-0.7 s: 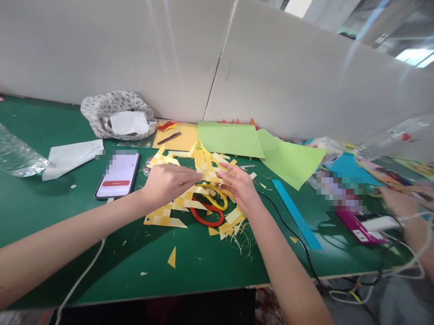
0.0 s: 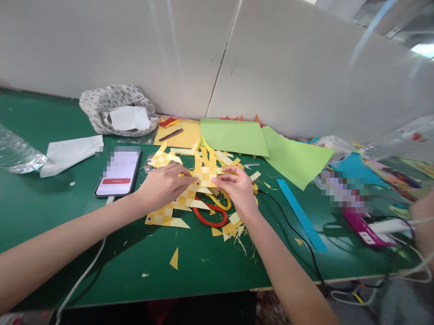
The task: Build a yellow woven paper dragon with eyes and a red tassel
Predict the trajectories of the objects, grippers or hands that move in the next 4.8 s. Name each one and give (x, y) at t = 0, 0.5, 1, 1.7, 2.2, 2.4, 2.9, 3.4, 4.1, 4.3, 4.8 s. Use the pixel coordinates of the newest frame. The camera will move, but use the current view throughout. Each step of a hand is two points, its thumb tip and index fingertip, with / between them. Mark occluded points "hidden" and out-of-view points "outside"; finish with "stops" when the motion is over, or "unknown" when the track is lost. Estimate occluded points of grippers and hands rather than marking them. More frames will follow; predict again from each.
large yellow woven paper fish: (160, 216) (160, 216) (161, 225) (143, 241) (140, 244) (139, 247) (139, 247) (132, 259) (133, 255) stops
yellow woven paper fish: (185, 198) (185, 198) (182, 205) (171, 218) (166, 222) (165, 220) (165, 220) (164, 230) (165, 234) stops
yellow woven paper fish: (205, 174) (204, 178) (202, 183) (194, 193) (189, 193) (187, 195) (187, 195) (187, 195) (190, 201) stops
small yellow woven paper fish: (161, 160) (161, 160) (161, 160) (161, 160) (161, 160) (161, 160) (163, 160) (210, 120) (227, 221) stops
left hand: (188, 181)/(196, 180) (182, 194)/(190, 191) (176, 204)/(189, 197) (160, 201)/(182, 201) (156, 209)/(182, 203) (155, 209)/(180, 203) (148, 230)/(172, 223) (148, 230)/(167, 226) (180, 221)/(194, 202) (177, 218)/(193, 203) (174, 216)/(190, 208)
right hand: (213, 179)/(223, 172) (211, 182)/(226, 179) (209, 189)/(223, 183) (199, 199)/(217, 193) (207, 178)/(217, 189) (187, 169)/(193, 173) (172, 160)/(175, 148) (224, 134)/(228, 131) (240, 173)/(246, 168) (235, 178)/(246, 171) (238, 173)/(243, 165)

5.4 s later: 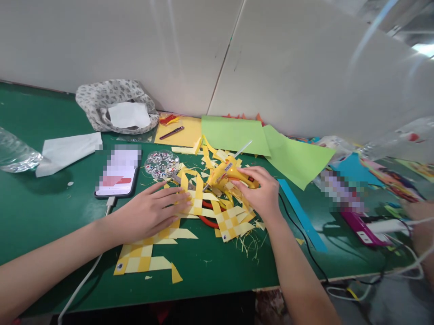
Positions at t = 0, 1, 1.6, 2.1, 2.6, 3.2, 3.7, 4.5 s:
small yellow woven paper fish: (231, 222) (231, 222) (230, 222) (239, 186) (213, 185) (210, 185) stops
left hand: (174, 214)/(191, 205) (175, 215)/(190, 207) (174, 214)/(189, 209) (174, 215)/(189, 210) (176, 218)/(191, 207) (177, 218)/(191, 206) (172, 205)/(182, 199) (171, 200)/(177, 198)
right hand: (234, 179)/(236, 169) (236, 177)/(240, 168) (224, 231)/(232, 210) (234, 188)/(235, 173) (205, 186)/(213, 173) (203, 186)/(210, 172) (214, 184)/(209, 177) (211, 205)/(197, 196)

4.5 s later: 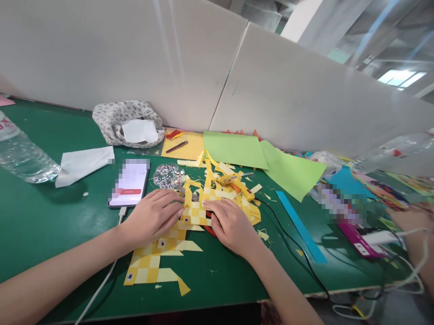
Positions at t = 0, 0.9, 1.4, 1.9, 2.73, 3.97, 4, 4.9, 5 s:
red tassel: (173, 135) (173, 135) (172, 132) (184, 128) hidden (176, 174) (176, 174) (179, 192) (179, 193)
dark maroon stick: (177, 146) (177, 146) (177, 146) (177, 146) (177, 146) (176, 139) (176, 137) (227, 184) (224, 189)
left hand: (181, 211)/(185, 209) (175, 205)/(170, 217) (179, 211)/(173, 221) (180, 210)/(174, 221) (178, 207)/(175, 218) (171, 182)/(179, 181) (172, 183)/(180, 182) (192, 184)/(194, 177) (189, 187)/(192, 178)
right hand: (216, 216)/(203, 207) (185, 134)/(184, 136) (174, 132)/(176, 130) (179, 123)/(182, 123) (171, 134)/(174, 136) (185, 142)/(184, 139) (186, 141)/(185, 138) (228, 184)/(234, 196) (226, 188)/(233, 200)

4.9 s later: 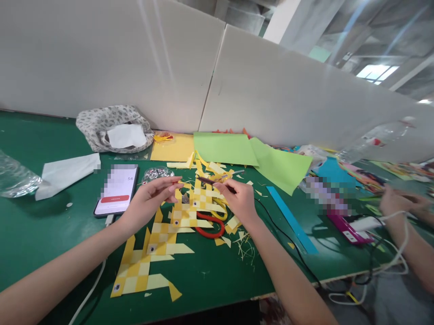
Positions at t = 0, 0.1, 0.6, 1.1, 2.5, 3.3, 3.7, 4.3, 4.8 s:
red tassel: (165, 194) (165, 196) (165, 188) (166, 179) (175, 207) (163, 194) (158, 195) (163, 196) (162, 200)
dark maroon stick: (214, 183) (211, 188) (202, 188) (199, 197) (198, 194) (193, 196) (191, 202) (192, 202) (190, 207)
left hand: (177, 186)/(180, 179) (174, 188)/(179, 180) (168, 188)/(173, 185) (174, 196)/(178, 188) (169, 207)/(179, 215) (175, 196)/(174, 197) (169, 193)/(169, 196) (172, 196)/(173, 198) (171, 200)/(172, 201)
right hand: (214, 183)/(222, 195) (212, 187)/(220, 198) (207, 193)/(215, 203) (205, 197)/(205, 199) (202, 199)/(204, 198) (199, 202)/(202, 201) (190, 209)/(192, 211) (190, 208)/(190, 209) (187, 211)/(193, 213)

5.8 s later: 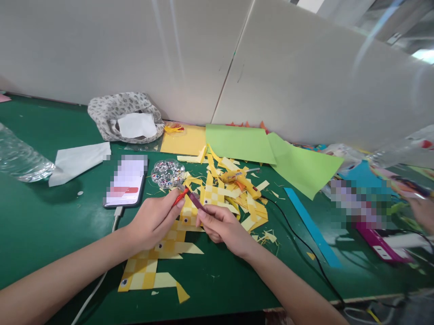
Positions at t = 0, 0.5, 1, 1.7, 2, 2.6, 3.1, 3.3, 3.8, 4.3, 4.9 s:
red tassel: (180, 197) (185, 195) (186, 194) (184, 217) (182, 217) (178, 218) (175, 210) (177, 211) (177, 214) stops
dark maroon stick: (199, 205) (197, 206) (198, 206) (196, 204) (202, 198) (214, 194) (214, 191) (213, 192) (204, 200) (201, 204) (200, 205)
left hand: (182, 201)/(174, 211) (185, 203)/(176, 214) (183, 201)/(176, 214) (189, 200)/(175, 213) (198, 221)/(191, 210) (190, 213)/(192, 216) (182, 186)/(177, 185) (185, 192)/(184, 190) (185, 192)/(185, 181) (185, 193)/(190, 189) (184, 185)/(187, 184)
right hand: (198, 210)/(198, 224) (196, 212)/(201, 228) (199, 211)/(204, 228) (198, 209)/(200, 225) (201, 205)/(201, 217) (205, 201)/(210, 208) (207, 199)/(207, 204) (206, 199)/(208, 206) (206, 203)/(205, 212) (203, 205)/(206, 216) (202, 206)/(206, 214)

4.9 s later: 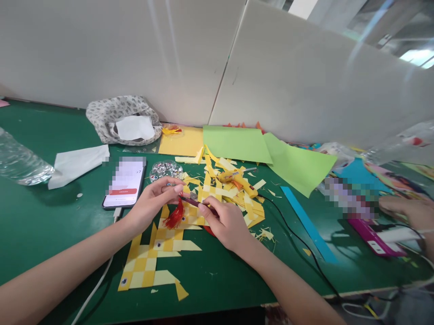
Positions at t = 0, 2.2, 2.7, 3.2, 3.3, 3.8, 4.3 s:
dark maroon stick: (198, 204) (209, 203) (208, 205) (204, 202) (198, 197) stops
left hand: (182, 185)/(185, 184) (186, 190)/(181, 188) (187, 191)/(183, 189) (186, 191)/(184, 189) (186, 190)/(183, 188) (184, 187)/(184, 185) (179, 184)/(168, 188)

